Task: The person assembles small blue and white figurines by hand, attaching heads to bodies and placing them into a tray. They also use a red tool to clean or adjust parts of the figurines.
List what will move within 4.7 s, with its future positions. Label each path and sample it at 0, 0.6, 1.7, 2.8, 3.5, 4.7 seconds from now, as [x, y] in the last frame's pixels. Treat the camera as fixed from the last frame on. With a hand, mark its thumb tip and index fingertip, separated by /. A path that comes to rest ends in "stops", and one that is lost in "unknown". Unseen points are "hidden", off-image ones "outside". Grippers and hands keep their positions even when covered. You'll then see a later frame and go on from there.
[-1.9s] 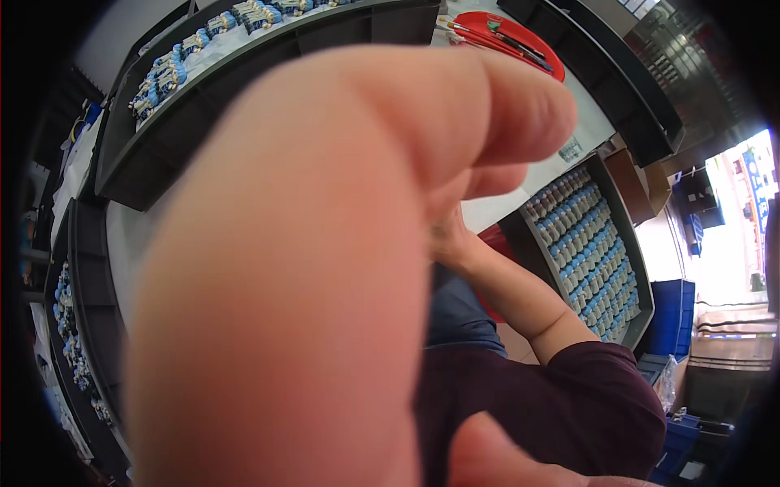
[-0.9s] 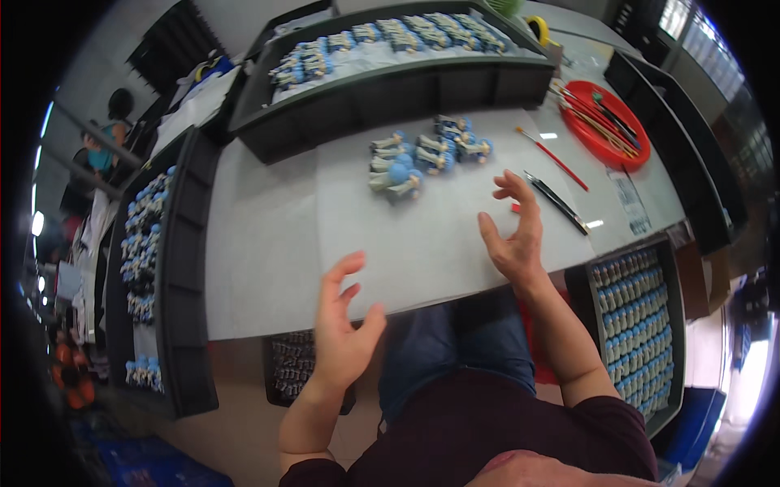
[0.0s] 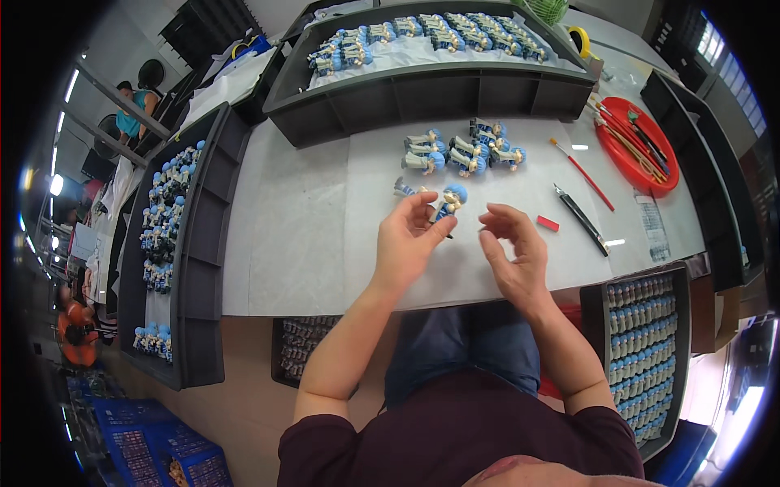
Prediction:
blue-haired figurine: [448, 203] [438, 229] [439, 232] [655, 345] [595, 475] hidden
blue-haired figurine: [408, 190] [408, 190] [408, 190] [408, 190] [408, 190] [423, 203]
left hand: [453, 221]/[439, 197] [420, 221]/[433, 210] [436, 250]/[418, 207] [406, 233]/[410, 226] [406, 227]/[408, 219] [431, 245]/[408, 213]
right hand: [482, 238]/[490, 203] [456, 249]/[456, 214] [452, 256]/[466, 212] [634, 342]/[647, 332] [591, 475]/[597, 476] [436, 218]/[425, 201]

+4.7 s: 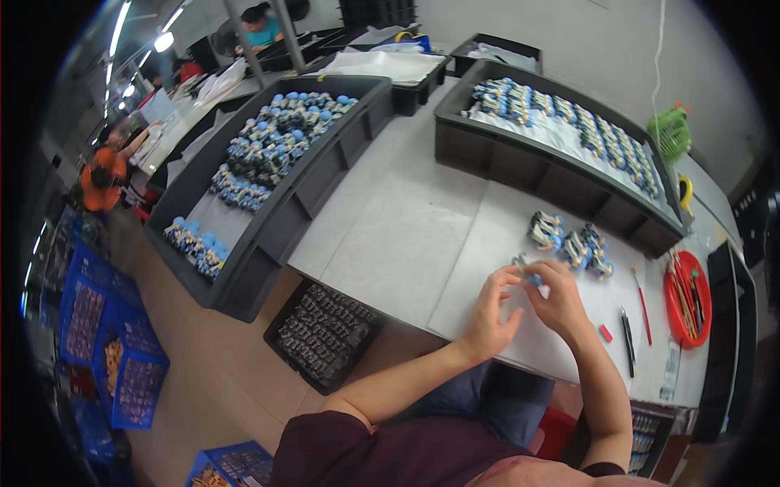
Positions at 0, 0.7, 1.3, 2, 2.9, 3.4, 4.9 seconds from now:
blue-haired figurine: [528, 272] [525, 293] [527, 296] [524, 298] [526, 300] [530, 299] outside
left hand: [518, 309]/[518, 274] [524, 282]/[525, 266] [518, 281]/[522, 269] [515, 282]/[522, 272] [515, 291]/[522, 271] [517, 293]/[527, 278] [501, 277]/[502, 265]
right hand: [530, 288]/[530, 271] [534, 316]/[543, 295] [526, 320]/[540, 297] [524, 321]/[540, 299] [537, 327]/[550, 299] [529, 321]/[548, 300] outside

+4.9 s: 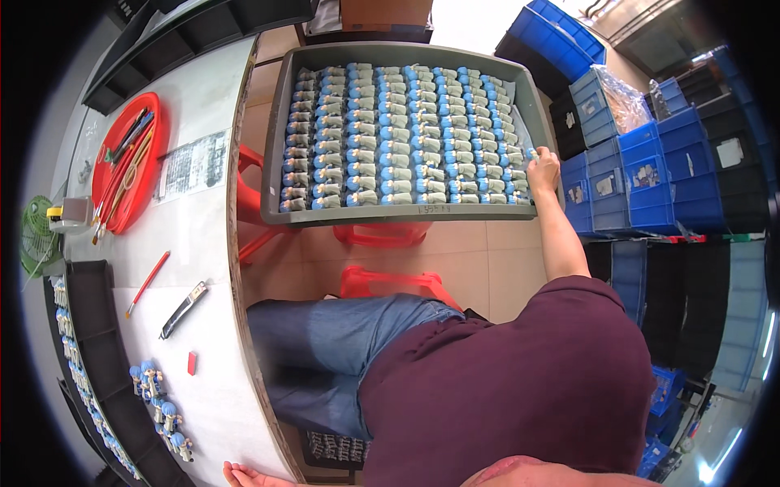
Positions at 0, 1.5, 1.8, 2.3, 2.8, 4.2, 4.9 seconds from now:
blue-haired figurine: hidden [194, 435] [228, 464] [236, 463] [231, 461] [232, 448] [237, 447]
small red block tool: [193, 363] [193, 363] [193, 363] [193, 363] [193, 363] [188, 361] [200, 403]
left hand: [235, 471]/[227, 464] [239, 458]/[226, 452] [233, 472]/[218, 462] [231, 478]/[221, 462] [235, 471]/[221, 462] [250, 448]/[227, 450] [256, 442]/[236, 446]
right hand: [534, 160]/[537, 151] [190, 431]/[167, 424] [233, 463]/[216, 452] [246, 459]/[227, 449] [242, 455]/[211, 443] [199, 357]/[178, 348] [199, 404]/[190, 384]

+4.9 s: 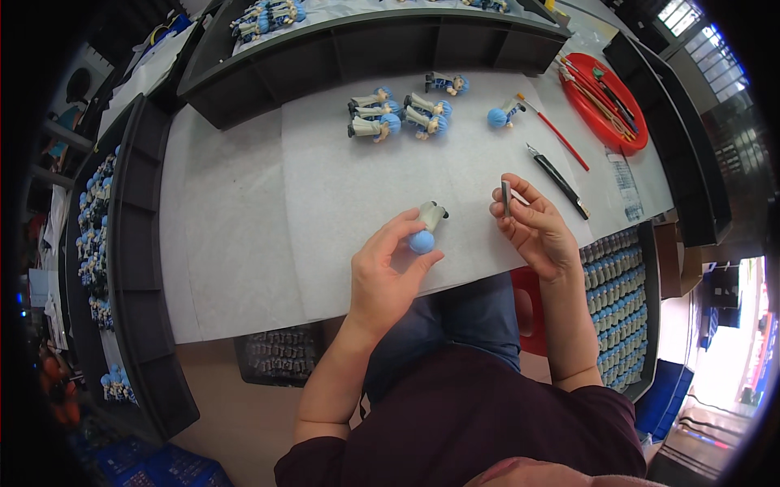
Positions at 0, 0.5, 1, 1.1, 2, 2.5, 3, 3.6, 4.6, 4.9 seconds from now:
small red block tool: [506, 197] [482, 197] [467, 200] [462, 203] [459, 186] [462, 184] [459, 190] [459, 179] [457, 184] [462, 192]
left hand: [434, 254]/[422, 224] [437, 255]/[423, 223] [443, 253]/[430, 224] [443, 254]/[433, 225] [447, 253]/[440, 226] [447, 253]/[440, 228] [443, 248]/[428, 222] [436, 242]/[424, 227] [438, 242]/[427, 229] [439, 244]/[428, 233]
right hand: [513, 201]/[501, 178] [471, 208]/[475, 185] [455, 204]/[466, 188] [452, 208]/[460, 192] [454, 196]/[466, 180] [457, 192]/[476, 182] [451, 186]/[471, 175] [451, 188]/[472, 179] [451, 195]/[474, 189] [453, 191]/[473, 186]

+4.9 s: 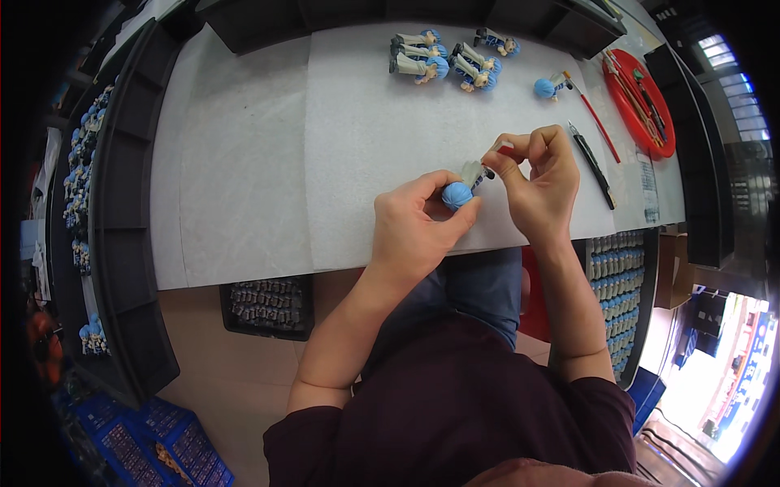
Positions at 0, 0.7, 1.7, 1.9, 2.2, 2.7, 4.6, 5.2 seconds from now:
blue-haired figurine: [467, 184] [471, 181] [472, 181] [472, 183] [472, 182] [473, 182] [474, 181] [484, 184]
small red block tool: [505, 150] [534, 140] [496, 149] [492, 159] [499, 151] [520, 149] [504, 172] [533, 149]
left hand: [475, 200]/[463, 186] [472, 204]/[469, 176] [472, 207]/[473, 179] [473, 206]/[474, 178] [473, 204]/[474, 178] [475, 207]/[475, 180] stops
right hand: [494, 147]/[518, 146] [522, 141]/[554, 145] [491, 154]/[517, 156] [491, 158]/[517, 161] [495, 151]/[521, 155] [511, 149]/[541, 138] [495, 172]/[528, 167] [525, 167]/[540, 140]

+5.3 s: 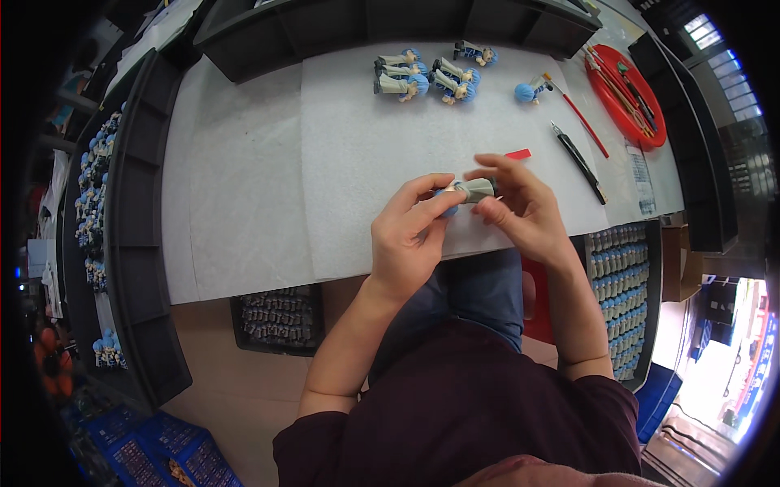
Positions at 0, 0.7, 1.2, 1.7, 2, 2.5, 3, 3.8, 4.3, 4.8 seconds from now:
blue-haired figurine: [466, 194] [443, 188] [435, 188] [653, 342] [607, 395] hidden hidden hidden hidden hidden
blue-haired figurine: [531, 90] [531, 90] [531, 90] [531, 90] [531, 90] [531, 90] [531, 90] [427, 188] [432, 184] [426, 175]
left hand: [447, 212]/[456, 185] [426, 198]/[419, 152] [415, 195]/[400, 152] [405, 181]/[397, 159] [405, 177]/[396, 156] [409, 185]/[401, 161] [430, 199]/[427, 171] [409, 175]/[412, 153] [414, 174]/[412, 152] [407, 185]/[404, 149]
right hand: [480, 199]/[484, 163] [461, 208]/[468, 164] [462, 212]/[475, 183] [647, 340]/[652, 341] [608, 394]/[607, 397] [614, 388]/[615, 392] [567, 133]/[567, 104] [450, 182]/[441, 150] [438, 218]/[449, 157] [443, 202]/[458, 148]

